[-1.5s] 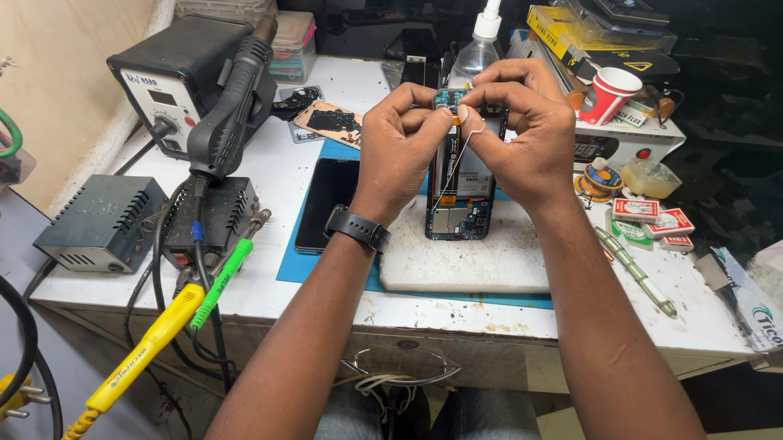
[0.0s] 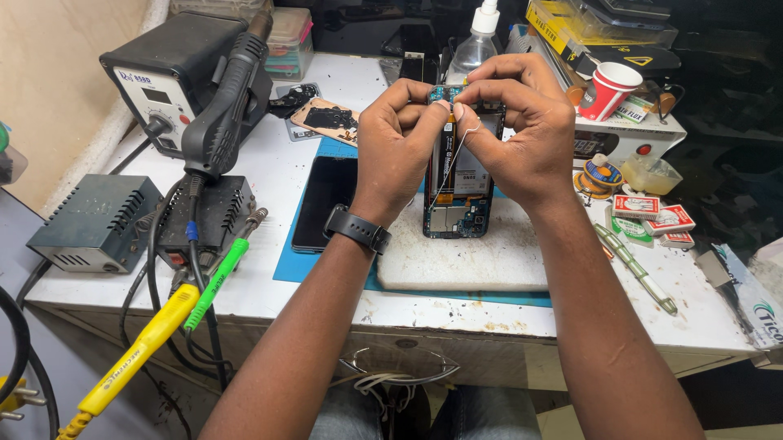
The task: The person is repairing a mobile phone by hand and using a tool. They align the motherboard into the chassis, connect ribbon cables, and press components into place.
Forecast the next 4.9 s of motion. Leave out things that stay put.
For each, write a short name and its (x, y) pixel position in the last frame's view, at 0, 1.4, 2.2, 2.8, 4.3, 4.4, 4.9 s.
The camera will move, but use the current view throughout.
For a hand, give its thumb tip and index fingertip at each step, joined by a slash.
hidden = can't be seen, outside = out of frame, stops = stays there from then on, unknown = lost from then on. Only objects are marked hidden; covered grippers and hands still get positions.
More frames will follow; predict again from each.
left hand: (442, 105)/(446, 103) (445, 101)/(446, 100) (427, 94)/(447, 103) (446, 104)/(447, 100) (426, 114)/(453, 96) (430, 113)/(453, 95) (436, 96)/(449, 100)
right hand: (461, 111)/(460, 99) (460, 105)/(473, 79) (460, 105)/(473, 81) (462, 102)/(470, 82) (465, 99)/(468, 99) (468, 99)/(468, 102) (458, 101)/(461, 93)

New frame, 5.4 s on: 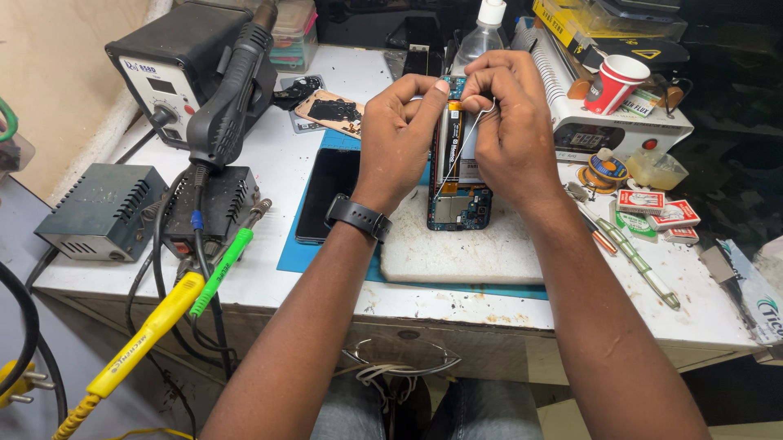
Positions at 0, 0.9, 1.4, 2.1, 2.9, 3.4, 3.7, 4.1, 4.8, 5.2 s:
left hand: (442, 87)/(454, 96) (453, 93)/(451, 100) (452, 95)/(443, 102) stops
right hand: (473, 90)/(467, 95) (487, 72)/(477, 69) (487, 79)/(479, 70) (475, 90)/(485, 73) (470, 95)/(485, 72) (469, 96)/(484, 71) (468, 96)/(484, 71) (467, 97)/(485, 71) (472, 91)/(487, 74) (475, 93)/(487, 74)

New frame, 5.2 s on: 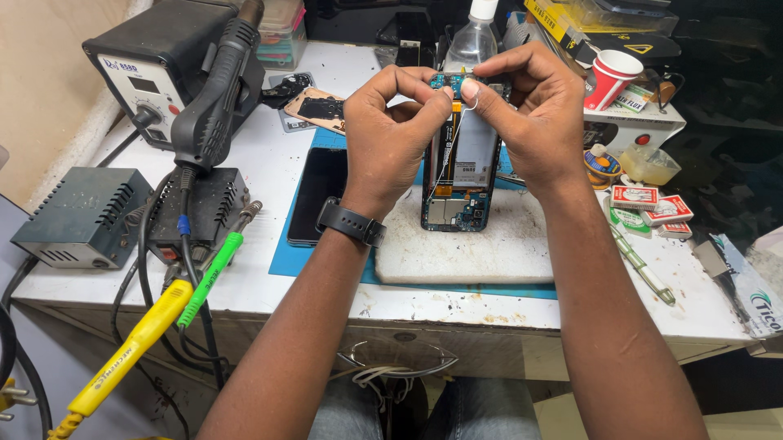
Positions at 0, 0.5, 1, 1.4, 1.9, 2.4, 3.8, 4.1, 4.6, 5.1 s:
left hand: (446, 98)/(435, 103) (446, 98)/(435, 104) (445, 97)/(434, 104) (440, 93)/(423, 82) (446, 97)/(447, 75) (450, 94)/(449, 73) (450, 100)/(442, 98) (458, 101)/(453, 103) (450, 98)/(448, 101) (443, 101)/(442, 99)

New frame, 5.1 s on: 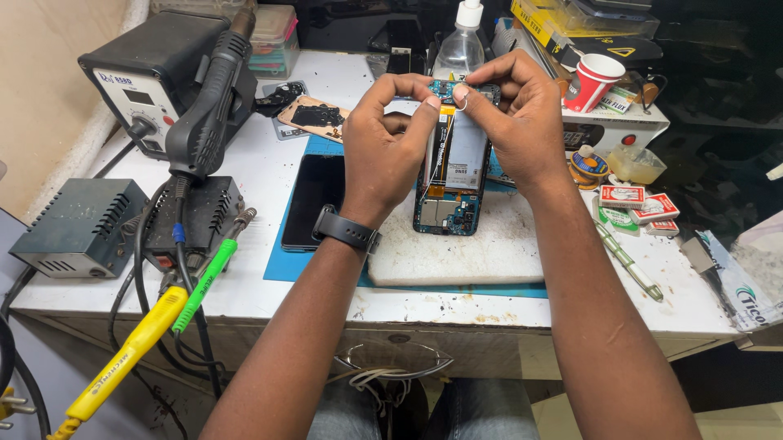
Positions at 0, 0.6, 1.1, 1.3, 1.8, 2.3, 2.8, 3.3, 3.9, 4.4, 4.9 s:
left hand: (431, 105)/(430, 104) (437, 107)/(434, 105) (436, 104)/(435, 102) (439, 103)/(434, 104) (448, 107)/(438, 109) (444, 112)/(441, 111) (427, 93)/(429, 79) (428, 99)/(426, 83) (429, 98)/(427, 90) (411, 83)/(432, 90) (447, 148)/(451, 81)
right hand: (458, 92)/(472, 82) (456, 91)/(471, 81) (454, 96)/(469, 83) (450, 100)/(469, 79) (450, 101)/(476, 79) (456, 99)/(478, 80) (446, 99)/(457, 76) (444, 99)/(457, 78) (443, 101)/(452, 80) (446, 103)/(456, 82) (458, 91)/(476, 79)

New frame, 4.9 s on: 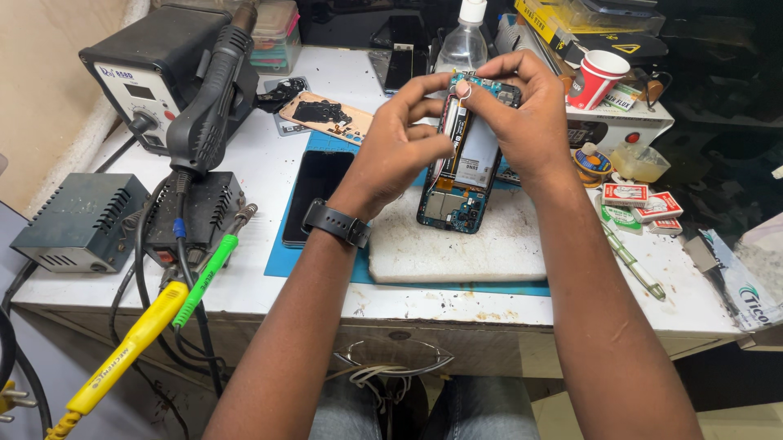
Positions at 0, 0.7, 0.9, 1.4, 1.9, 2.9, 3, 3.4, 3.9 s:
left hand: (450, 144)/(454, 77) (443, 186)/(452, 85) (444, 187)/(452, 87) (436, 116)/(448, 90) (440, 106)/(440, 106) (425, 98)/(435, 99) (437, 100)/(444, 123) (440, 107)/(446, 124) (442, 107)/(446, 122)
right hand: (462, 87)/(480, 75) (475, 91)/(486, 81) (477, 91)/(486, 81) (473, 90)/(484, 79) stops

